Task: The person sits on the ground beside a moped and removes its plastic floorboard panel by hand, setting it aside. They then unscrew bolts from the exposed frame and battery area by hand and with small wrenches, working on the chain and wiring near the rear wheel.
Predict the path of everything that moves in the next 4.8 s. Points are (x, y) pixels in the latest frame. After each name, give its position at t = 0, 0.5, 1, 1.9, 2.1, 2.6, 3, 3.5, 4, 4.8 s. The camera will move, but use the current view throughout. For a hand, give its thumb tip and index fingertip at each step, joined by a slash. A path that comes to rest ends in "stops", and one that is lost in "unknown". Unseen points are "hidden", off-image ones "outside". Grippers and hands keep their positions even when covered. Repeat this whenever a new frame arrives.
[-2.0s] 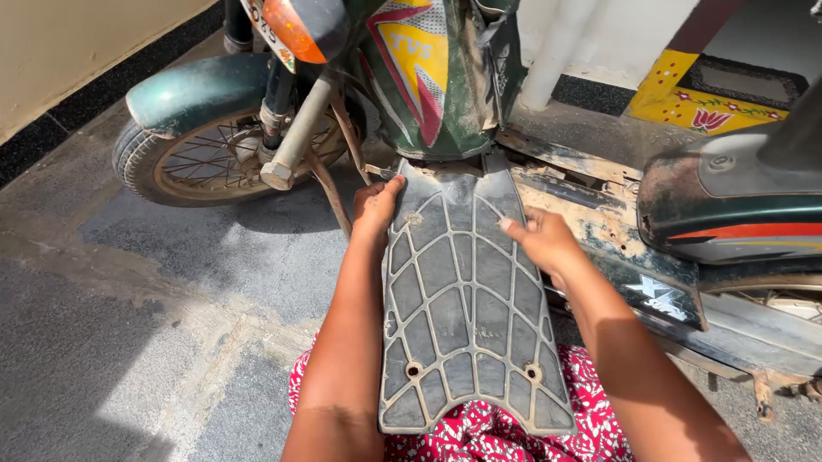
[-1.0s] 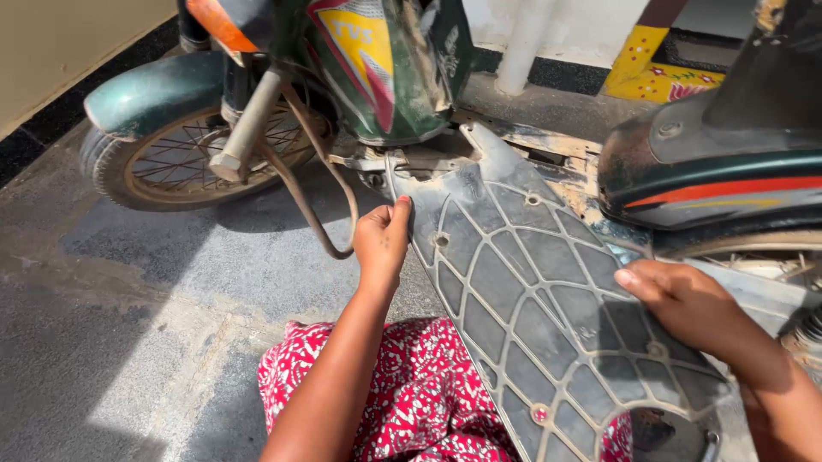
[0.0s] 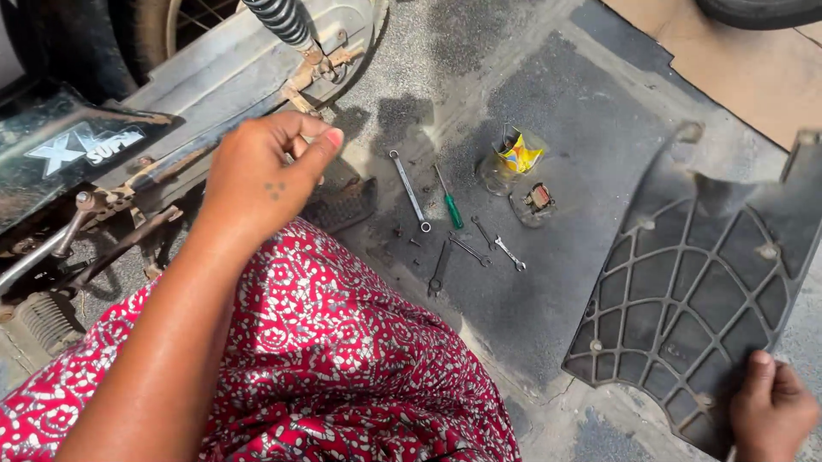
grey ribbed floorboard panel: (700, 295) (580, 336) hidden hidden hidden hidden hidden hidden hidden hidden
green metal side cover: (58, 157) (58, 157) (58, 157) outside outside outside outside outside outside outside
left hand: (338, 139)/(328, 141) (289, 145)/(283, 151) (66, 219)/(70, 227) outside outside outside outside outside outside outside
right hand: (761, 371)/(746, 379) (602, 376)/(595, 390) (473, 227)/(472, 230) (132, 120)/(134, 87) (102, 115)/(121, 81) (147, 134)/(147, 96) (146, 124)/(142, 89) (218, 167)/(226, 146) (221, 172)/(229, 149) (235, 161)/(241, 139)

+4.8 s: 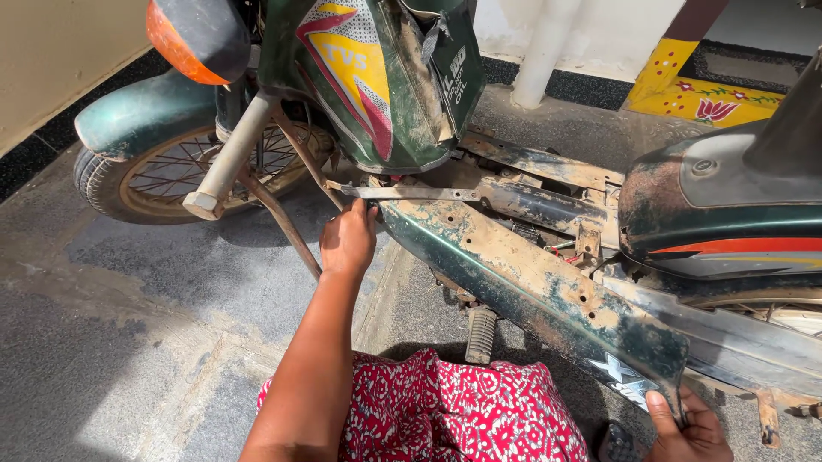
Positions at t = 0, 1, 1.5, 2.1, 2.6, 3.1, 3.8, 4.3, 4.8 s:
green metal side cover: (533, 293) (543, 293) (545, 291) (549, 287) (553, 285) (552, 284) (554, 282) (560, 272) (546, 284)
black knob bolt: (371, 205) (376, 214) (377, 215) (375, 214) (372, 214) (376, 213) (374, 212) (382, 240) hidden
left hand: (374, 209)/(362, 216) (380, 219)/(368, 221) (381, 221)/(370, 223) (384, 220)/(364, 217) (383, 220)/(362, 216) (387, 218)/(365, 213) (383, 215)/(365, 216) (378, 240)/(387, 238) (398, 216)/(404, 244)
right hand: (653, 394)/(671, 388) (673, 406)/(684, 399) (678, 401)/(692, 392) (682, 394)/(691, 382) (694, 391)/(707, 385) (690, 386)/(703, 377) (697, 390)/(709, 387) (690, 371)/(704, 368) (664, 385)/(681, 375)

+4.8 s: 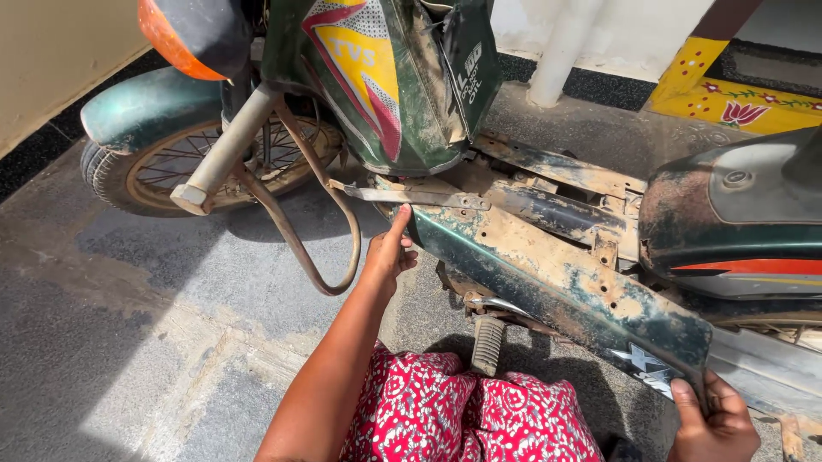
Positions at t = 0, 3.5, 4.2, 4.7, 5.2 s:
green metal side cover: (555, 280) hidden outside stops
left hand: (404, 209)/(410, 238) outside outside outside outside

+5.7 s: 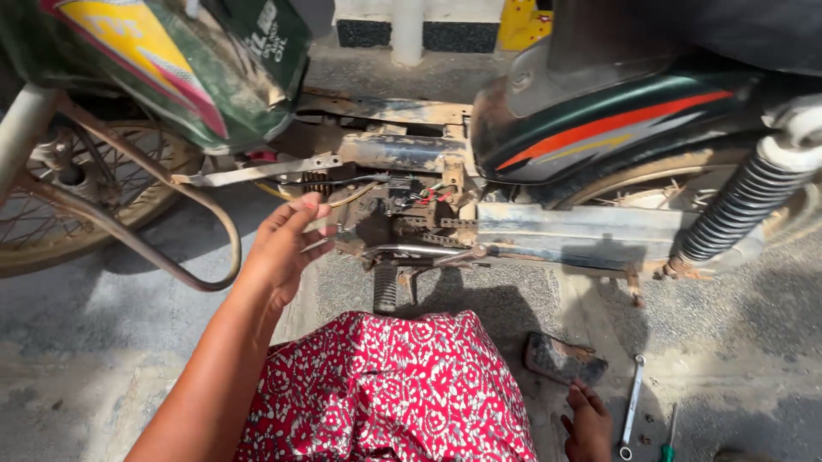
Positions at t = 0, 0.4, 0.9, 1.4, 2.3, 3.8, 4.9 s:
left hand: (312, 207)/(322, 204) (290, 182)/(297, 184) (292, 168)/(303, 175) (306, 179)/(307, 182) (484, 245)/(469, 223) (471, 223)/(454, 225) (482, 257)/(478, 250)
right hand: (576, 391)/(578, 385) (567, 352)/(569, 346) (598, 371)/(598, 363) (704, 420)/(704, 412) (725, 278)/(751, 249) (645, 449)/(639, 445) outside

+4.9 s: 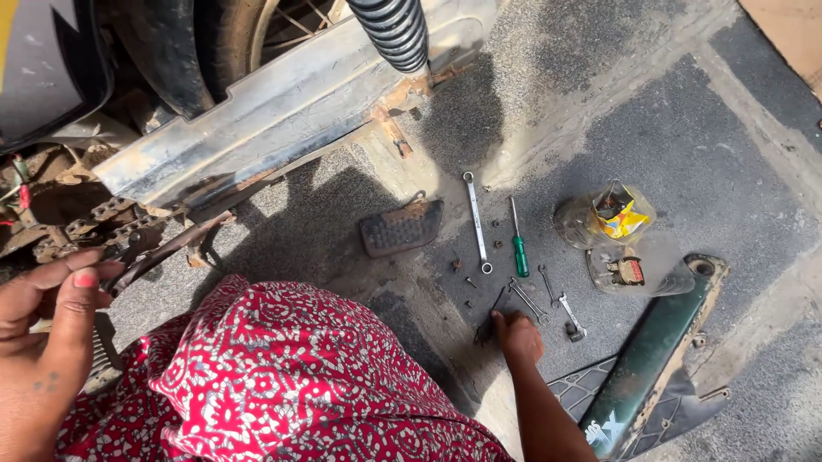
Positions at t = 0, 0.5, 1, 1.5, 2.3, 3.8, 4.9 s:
dark steel wrench: (491, 317) (488, 304) (501, 303) (418, 276) (275, 142) (275, 157) hidden
left hand: (85, 270)/(91, 254) (52, 296)/(58, 278) (32, 318)/(40, 301) (36, 284)/(47, 265) (28, 311)/(23, 288) (51, 269)/(45, 248) (29, 269)/(19, 249)
right hand: (496, 315)/(510, 320) (485, 320)/(499, 318) (503, 313)/(515, 309) (423, 283)/(428, 273) (249, 160)/(239, 157) (270, 164)/(256, 149) (166, 168)/(155, 160)

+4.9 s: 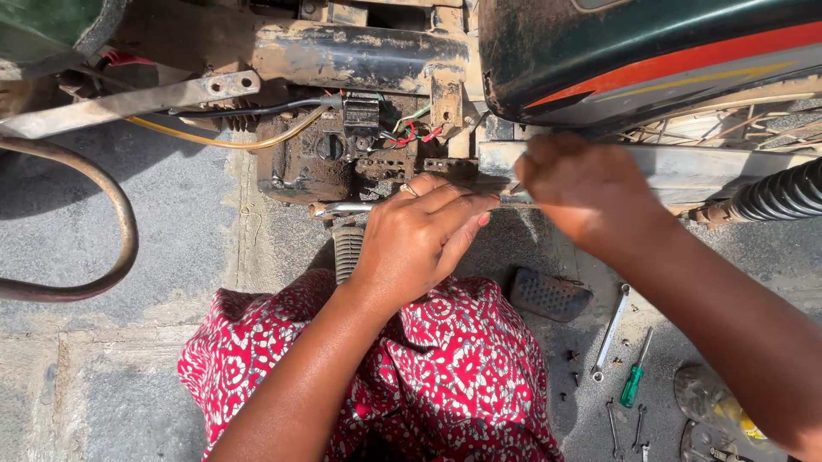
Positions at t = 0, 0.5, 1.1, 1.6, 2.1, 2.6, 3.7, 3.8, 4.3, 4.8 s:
dark steel wrench: hidden (570, 197) (559, 183) (531, 185) (569, 208) (571, 202) (562, 209) (562, 209) (566, 203) (564, 202)
left hand: (481, 219)/(488, 204) (478, 220)/(488, 201) (486, 226)/(494, 208) (466, 213)/(474, 195) (478, 215)/(487, 196) (516, 216)/(504, 175) (502, 183)/(488, 137) (501, 183)/(490, 139) (502, 185)/(493, 142) (503, 191)/(496, 146)
right hand: (548, 186)/(546, 176) (590, 211)/(593, 200) (582, 180)/(595, 164) (555, 187)/(554, 176) (588, 219)/(594, 210) (589, 209)/(596, 200) (582, 222)/(588, 216) (580, 221)/(587, 214) (588, 214)/(595, 203) (587, 211)/(594, 202)

